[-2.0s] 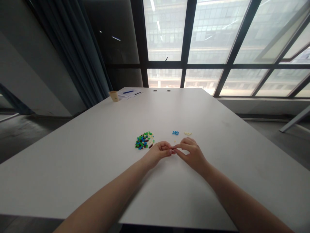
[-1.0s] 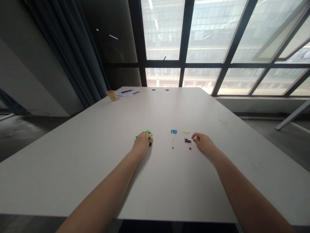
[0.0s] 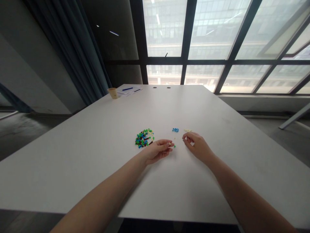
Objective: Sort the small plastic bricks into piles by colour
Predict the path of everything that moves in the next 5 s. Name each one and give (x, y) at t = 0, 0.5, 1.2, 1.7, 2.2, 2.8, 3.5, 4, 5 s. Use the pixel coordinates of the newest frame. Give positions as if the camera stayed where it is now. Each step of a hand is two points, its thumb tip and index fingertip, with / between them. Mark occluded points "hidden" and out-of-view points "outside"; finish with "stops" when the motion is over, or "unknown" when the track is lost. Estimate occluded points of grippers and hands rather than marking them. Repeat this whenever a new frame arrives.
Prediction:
small cream brick: (172, 147) (172, 148) (193, 133) (190, 131) (190, 131) (190, 131) (190, 131) hidden hidden
small blue brick: hidden hidden hidden hidden hidden hidden (159, 135) (167, 139) (179, 131)
left hand: (171, 144)/(171, 143) (175, 150)/(173, 148) (154, 139)/(155, 138) (151, 140)/(151, 140) (153, 143)/(154, 142) (149, 141)/(153, 141) (158, 137)/(161, 134) (166, 141)/(165, 130) (151, 141)/(152, 137)
right hand: (186, 140)/(183, 140) (175, 149)/(171, 150) (195, 133)/(195, 134) (197, 136)/(192, 135) (196, 135)/(191, 132) (196, 135)/(192, 131) (195, 134)/(190, 131) (176, 141)/(172, 138) (181, 131)/(181, 132)

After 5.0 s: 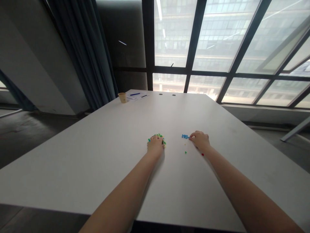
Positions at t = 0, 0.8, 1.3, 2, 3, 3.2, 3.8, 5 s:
small blue brick: hidden hidden hidden (185, 150) (186, 136) (186, 137) hidden hidden
small blue brick: hidden hidden hidden hidden hidden hidden (154, 141) (178, 146)
left hand: (162, 145)/(163, 142) (160, 142)/(162, 144) (179, 145)/(179, 143) (185, 150)/(183, 148) (152, 153)/(150, 150) (152, 151)/(152, 150) (157, 145)/(156, 146) (182, 149)/(182, 145)
right hand: (191, 138)/(190, 138) (205, 137)/(204, 138) (198, 140)/(196, 141) (187, 152)/(184, 150) (187, 136)/(188, 137) (193, 134)/(194, 137) (202, 139)/(201, 141) (197, 141)/(196, 146)

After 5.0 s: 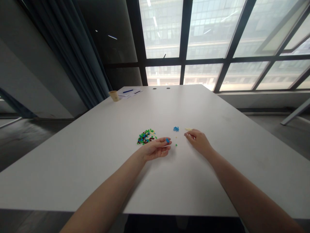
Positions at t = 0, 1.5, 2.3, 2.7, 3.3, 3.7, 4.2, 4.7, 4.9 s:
small blue brick: (168, 140) (177, 130) (177, 130) hidden hidden hidden hidden hidden hidden
small green brick: hidden hidden hidden (170, 137) (173, 143) (177, 147) stops
small green brick: hidden hidden hidden hidden hidden hidden (153, 143) (168, 143) (173, 145)
left hand: (169, 143)/(169, 139) (152, 133)/(155, 131) (157, 138)/(157, 138) (170, 139)/(171, 138) (172, 143)/(173, 141) (153, 135)/(155, 134) (152, 146)/(155, 145) (167, 146)/(167, 145) (172, 147)/(173, 145)
right hand: (186, 134)/(186, 139) (177, 125)/(176, 126) (190, 133)/(189, 135) (187, 134)/(184, 134) (176, 144)/(174, 145) (180, 147)/(179, 149) (187, 139)/(184, 140) stops

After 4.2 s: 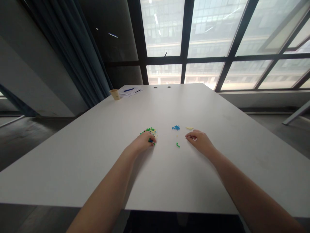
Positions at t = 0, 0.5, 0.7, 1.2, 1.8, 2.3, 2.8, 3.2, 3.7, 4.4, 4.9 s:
small green brick: (154, 142) (169, 141) (174, 143) (174, 146) (177, 146) stops
left hand: (153, 144)/(156, 144) (168, 145)/(168, 143) (173, 145)/(174, 143) (174, 149)/(175, 147) (157, 132)/(157, 131) (155, 133)/(157, 134) (154, 138)/(157, 138) (155, 139)/(156, 140) (173, 143)/(174, 142) (177, 148)/(173, 145) (177, 147)/(172, 144)
right hand: (188, 137)/(185, 138) (186, 138)/(183, 139) (186, 138)/(183, 139) (183, 140)/(180, 139) (178, 147)/(176, 146) (178, 148)/(175, 147) (186, 138)/(183, 138) (188, 135)/(185, 136) (194, 130)/(191, 130) (185, 139)/(182, 136) (177, 146)/(176, 146)

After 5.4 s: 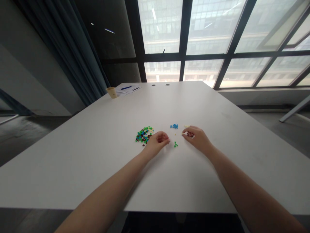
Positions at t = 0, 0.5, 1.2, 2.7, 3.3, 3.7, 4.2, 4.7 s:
small cream brick: (183, 133) (192, 127) (191, 128) hidden hidden hidden hidden hidden
small cream brick: hidden hidden hidden (172, 140) (192, 128) (191, 128) (191, 128) hidden
left hand: (172, 141)/(168, 140) (168, 137)/(166, 136) (154, 136)/(155, 136) (171, 140)/(171, 137) (168, 139)/(170, 135) (159, 134)/(162, 131) (149, 137)/(152, 137) (155, 142)/(156, 142)
right hand: (185, 135)/(184, 135) (195, 129)/(193, 128) (196, 130)/(193, 128) (175, 141)/(173, 140) (195, 130)/(193, 129) (195, 131)/(193, 130) (197, 129)/(194, 127) (195, 129)/(193, 129)

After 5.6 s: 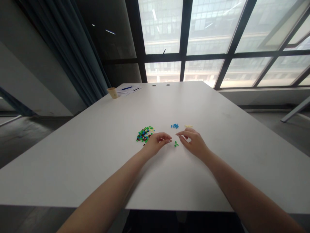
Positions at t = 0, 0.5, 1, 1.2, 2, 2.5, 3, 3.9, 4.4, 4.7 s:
small white brick: (172, 140) (172, 142) (200, 150) (209, 146) (180, 145) (177, 145) (174, 141) hidden hidden hidden
left hand: (172, 141)/(172, 140) (172, 142)/(172, 140) (168, 140)/(170, 140) (165, 138)/(167, 138) (177, 149)/(180, 145) (177, 145)/(177, 145) (173, 140)/(173, 140) (156, 133)/(158, 133) (156, 133)/(158, 134) (161, 133)/(164, 134)
right hand: (181, 136)/(177, 137) (173, 142)/(171, 143) (203, 149)/(201, 149) (210, 148)/(209, 146) (182, 147)/(183, 147) (178, 148)/(179, 148) (178, 139)/(178, 135) (195, 128)/(194, 130) (197, 132)/(194, 131) (197, 131)/(193, 130)

